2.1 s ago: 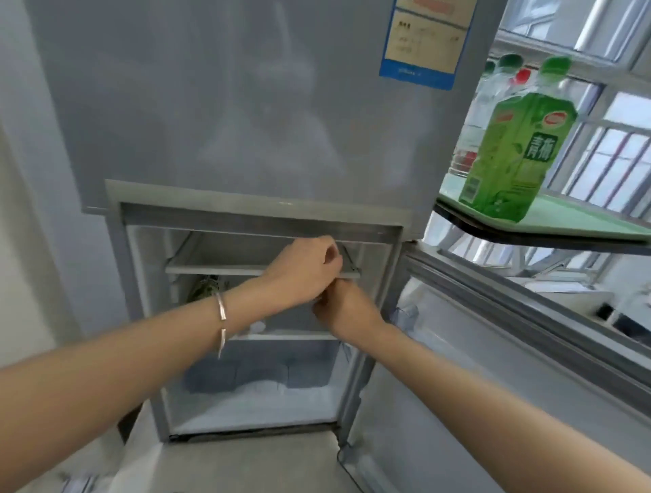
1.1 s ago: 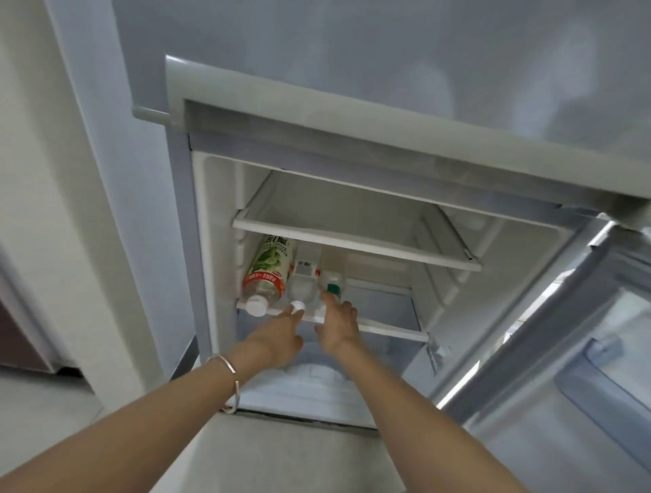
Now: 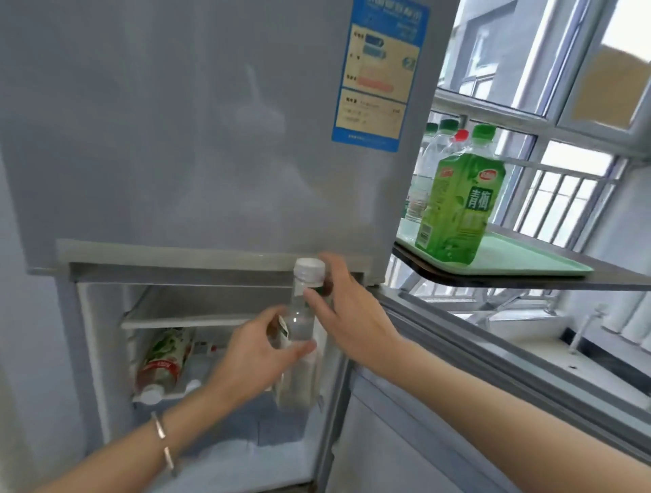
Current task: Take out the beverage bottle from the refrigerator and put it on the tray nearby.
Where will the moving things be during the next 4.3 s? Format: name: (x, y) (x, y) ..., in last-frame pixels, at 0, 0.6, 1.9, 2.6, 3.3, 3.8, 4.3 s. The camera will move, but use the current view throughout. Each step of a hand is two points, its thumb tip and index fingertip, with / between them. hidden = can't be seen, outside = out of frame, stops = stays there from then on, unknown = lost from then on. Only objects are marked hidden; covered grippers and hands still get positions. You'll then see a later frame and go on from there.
clear bottle with white cap and green neck label: (299, 341) (520, 208) (516, 200) (520, 209) hidden hidden hidden
left hand: (316, 344)/(300, 311) (525, 206)/(490, 184) (540, 236)/(522, 237) (458, 293)/(460, 280) (222, 384)/(223, 381) (211, 381)/(201, 395) (206, 366)/(206, 390)
right hand: (303, 290)/(315, 254) (465, 275)/(483, 228) (496, 234)/(492, 239) (427, 303)/(421, 291) (222, 396)/(222, 392) (231, 412)/(230, 412) (245, 414)/(251, 379)

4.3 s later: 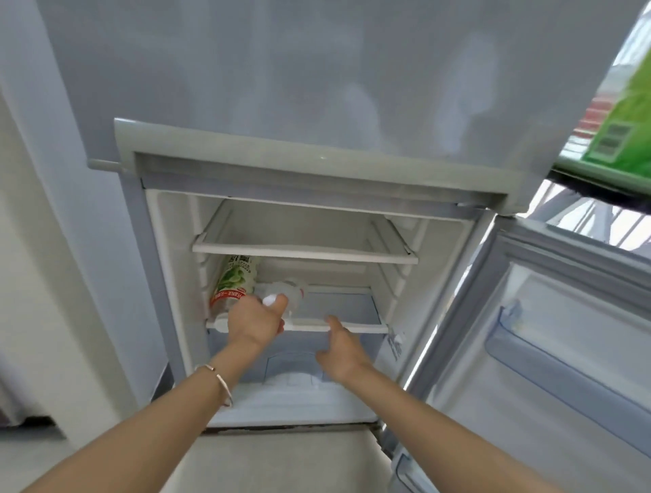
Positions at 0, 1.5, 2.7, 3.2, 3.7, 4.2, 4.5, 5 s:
clear bottle with red and white label: (284, 297) outside outside stops
green grape tea bottle with white cap: (233, 286) (233, 286) (233, 286) (233, 286) (233, 285) (241, 285) (254, 286) (303, 309)
left hand: (281, 300)/(282, 324) outside outside (414, 268)/(436, 277) (250, 325)/(235, 311) (238, 323)/(231, 321) (250, 304)/(230, 281) (325, 251)/(312, 237)
right hand: (320, 353)/(324, 318) outside outside (435, 263)/(426, 264) (277, 326)/(278, 305) (300, 336)/(301, 308) (315, 327)/(315, 295) (344, 326)/(347, 278)

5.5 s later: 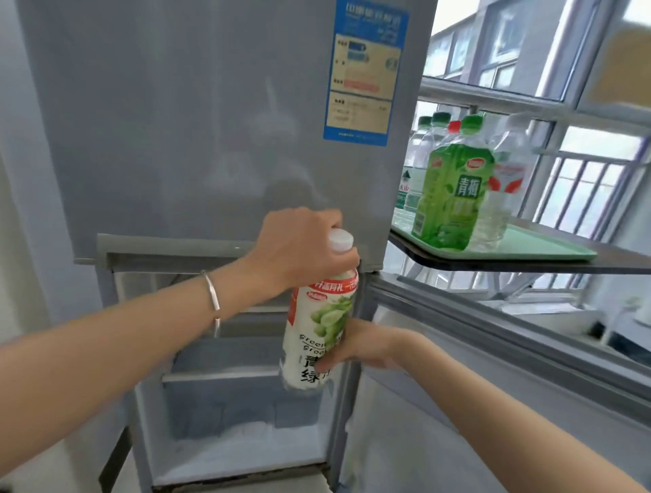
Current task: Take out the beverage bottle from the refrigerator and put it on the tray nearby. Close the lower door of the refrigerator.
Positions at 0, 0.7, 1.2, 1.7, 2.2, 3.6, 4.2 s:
green grape tea bottle with white cap: (318, 317) (528, 181) (584, 157) (540, 181) (531, 193) stops
gray lower refrigerator door: (498, 396) (498, 396) (498, 396) (498, 396) (498, 396) (426, 466) (281, 411)
left hand: (354, 248)/(330, 241) (570, 84)/(522, 65) (587, 182)/(567, 185) (560, 216)/(537, 221) (490, 279)/(511, 277) (355, 341)/(372, 316) (125, 307)/(166, 275)
right hand: (318, 374)/(300, 341) (499, 233)/(510, 209) (556, 194)/(566, 188) (533, 217)/(522, 214) (527, 300)/(522, 294) (350, 407)/(354, 406) (181, 340)/(213, 303)

